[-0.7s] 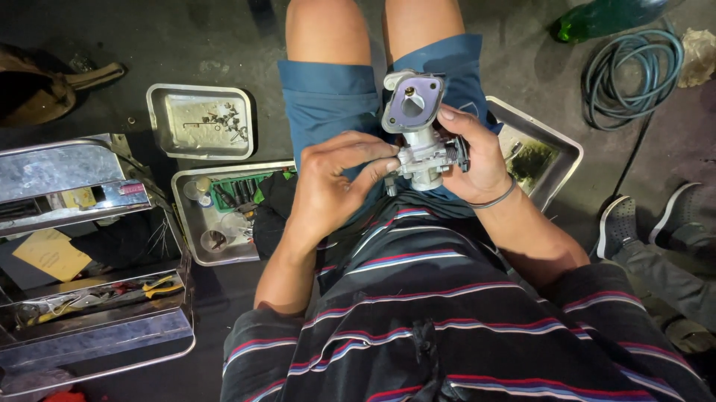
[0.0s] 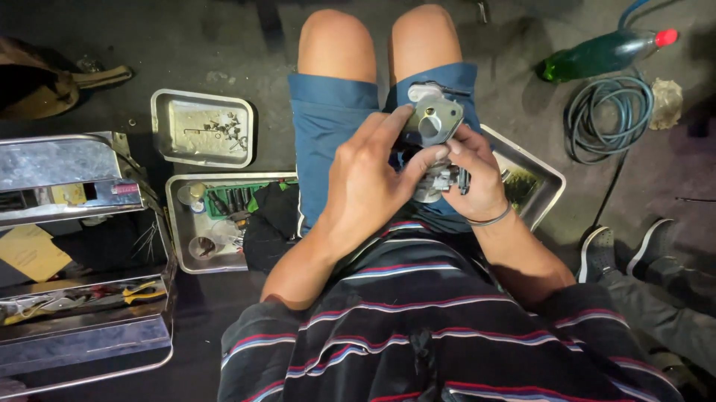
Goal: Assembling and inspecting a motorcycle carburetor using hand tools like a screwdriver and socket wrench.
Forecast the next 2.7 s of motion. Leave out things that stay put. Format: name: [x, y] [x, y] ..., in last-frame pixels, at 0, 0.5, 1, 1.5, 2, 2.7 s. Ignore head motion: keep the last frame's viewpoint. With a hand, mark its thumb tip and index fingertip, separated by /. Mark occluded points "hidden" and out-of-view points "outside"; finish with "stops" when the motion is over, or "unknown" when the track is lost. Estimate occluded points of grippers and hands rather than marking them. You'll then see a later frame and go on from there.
silver metal carburetor: [436, 142] [439, 144] [437, 146] [438, 132] [432, 144] [458, 141]
left hand: [440, 150]/[409, 108] [446, 151]/[416, 108] [445, 153]/[414, 113] [440, 167]/[404, 109] [423, 173]/[400, 114] [449, 174]/[440, 116]
right hand: [449, 146]/[434, 129] [461, 143]/[440, 124] [459, 147]/[435, 125] [428, 164]/[431, 137] [433, 185]/[442, 127] [446, 173]/[447, 139]

